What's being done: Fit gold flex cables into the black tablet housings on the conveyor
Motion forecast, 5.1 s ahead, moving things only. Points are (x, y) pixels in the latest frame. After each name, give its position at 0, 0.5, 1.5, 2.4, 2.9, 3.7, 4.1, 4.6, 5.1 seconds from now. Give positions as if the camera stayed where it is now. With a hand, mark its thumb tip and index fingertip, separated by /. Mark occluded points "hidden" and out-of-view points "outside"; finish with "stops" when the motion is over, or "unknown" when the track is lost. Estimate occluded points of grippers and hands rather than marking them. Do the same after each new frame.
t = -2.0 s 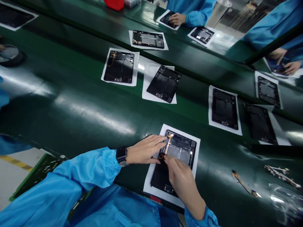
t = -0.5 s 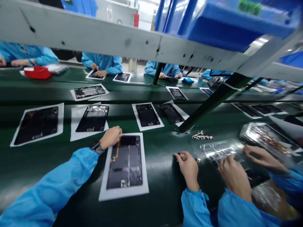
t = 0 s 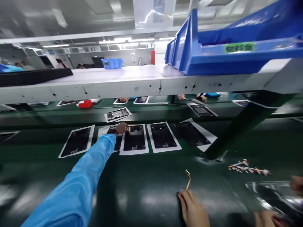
black tablet housing: (134, 137) (110, 142) stops
black tablet housing: (116, 140) (108, 139) outside outside outside outside (146, 226) stops
white paper sheet: (134, 139) (109, 143) stops
white paper sheet: (108, 136) (105, 140) outside outside stops
gold flex cable: (188, 183) (179, 182) (184, 213) (137, 199) (137, 202) (140, 197) (141, 195) (141, 196) (141, 192)
left hand: (129, 130)/(127, 127) (105, 152)/(109, 152) outside (136, 213)/(138, 212) (138, 216)/(141, 214) (138, 221)/(142, 217) (137, 223)/(142, 218) (137, 223)/(143, 219) outside/(143, 218)
right hand: (182, 195)/(177, 194) (174, 196)/(171, 194) (195, 209)/(193, 201) (145, 185)/(145, 185) (146, 190)/(149, 182) (147, 188)/(151, 182) (147, 188)/(151, 181) (148, 188)/(151, 182) (153, 180)/(149, 181)

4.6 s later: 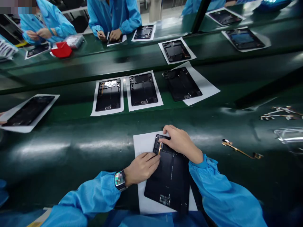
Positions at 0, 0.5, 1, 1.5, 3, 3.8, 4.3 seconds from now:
left hand: (155, 165)/(160, 162) (159, 170)/(160, 161) (153, 170)/(156, 165) (155, 167)/(159, 161) (155, 164)/(155, 163) (155, 157)/(157, 156) (154, 165)/(155, 162)
right hand: (162, 139)/(165, 135) (170, 134)/(165, 134) (171, 167)/(167, 162) (173, 162)/(171, 159) (164, 143)/(166, 147) (161, 139)/(165, 141) (161, 139)/(167, 142)

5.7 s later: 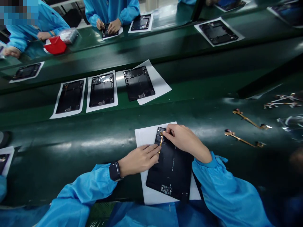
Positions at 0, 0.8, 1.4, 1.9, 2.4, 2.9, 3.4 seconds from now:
small orange pry tool: hidden (173, 153) (173, 155) (165, 156) hidden hidden hidden
left hand: (158, 161)/(157, 156) (156, 161)/(161, 153) (154, 162)/(161, 155) (155, 169)/(159, 160) (150, 176)/(155, 163) stops
right hand: (167, 132)/(169, 136) (174, 148)/(173, 149) (176, 154)/(175, 150) (168, 158)/(162, 155) (159, 159)/(155, 158) (159, 160)/(152, 158) (162, 159)/(156, 158)

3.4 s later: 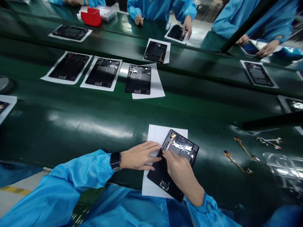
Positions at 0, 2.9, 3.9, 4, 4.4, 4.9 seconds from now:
black tablet housing: (173, 165) (136, 85) stops
black tablet housing: (103, 72) (163, 151) (162, 155) stops
white paper sheet: (102, 73) (165, 154) (166, 157) stops
gold flex cable: (170, 143) (133, 76) stops
gold flex cable: (237, 164) (213, 174) (161, 136) stops
left hand: (155, 170)/(161, 159) (183, 187)/(180, 173) (159, 146)/(161, 144) (160, 147)/(161, 144) (159, 147)/(161, 144) (158, 147)/(159, 145)
right hand: (170, 157)/(163, 155) (221, 177)/(219, 177) (160, 127)/(160, 125) (160, 127)/(161, 125) (159, 129)/(163, 125) (160, 128)/(163, 124)

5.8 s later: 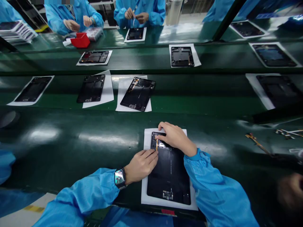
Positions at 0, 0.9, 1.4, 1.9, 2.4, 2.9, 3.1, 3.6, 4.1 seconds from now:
black tablet housing: (169, 168) (160, 177) (153, 176) (151, 174) (149, 174) (149, 174) (149, 177) (149, 179) (164, 174)
gold flex cable: (157, 146) (118, 182) (92, 184) (82, 176) (76, 178) (77, 182) (78, 187) (82, 194) (117, 80)
small orange pry tool: hidden (166, 159) (160, 161) (154, 162) (154, 163) hidden hidden hidden hidden
left hand: (155, 161)/(158, 158) (149, 164)/(154, 157) (149, 166)/(152, 153) (150, 168)/(152, 153) (150, 168)/(152, 152) (150, 168)/(152, 153) (150, 168)/(152, 153) (150, 169)/(151, 153) (157, 127)/(156, 128)
right hand: (157, 137)/(160, 131) (166, 161)/(163, 160) (157, 164)/(156, 167) (157, 164)/(156, 166) (154, 163)/(154, 163) (151, 162)/(151, 165) (153, 162)/(152, 165) (153, 163)/(151, 165) (212, 144)/(211, 145)

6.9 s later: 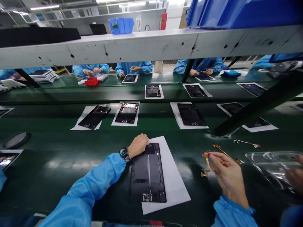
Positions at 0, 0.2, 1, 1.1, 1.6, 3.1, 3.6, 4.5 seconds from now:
black tablet housing: (148, 173) (149, 170) (161, 169) stops
gold flex cable: (207, 164) (206, 155) (205, 175) (188, 176) (161, 160) (150, 152) stops
left hand: (148, 142)/(147, 144) (151, 139)/(150, 141) (155, 140)/(154, 142) (157, 140)/(156, 141) (159, 170)/(161, 158) (149, 164)/(151, 162) (149, 166)/(152, 164) (150, 168)/(152, 163)
right hand: (210, 156)/(210, 155) (208, 156)/(208, 155) (209, 174)/(207, 172) (205, 176)/(203, 173) (163, 148)/(163, 150) (149, 145)/(151, 141) (149, 146)/(152, 141) (152, 141)/(152, 140)

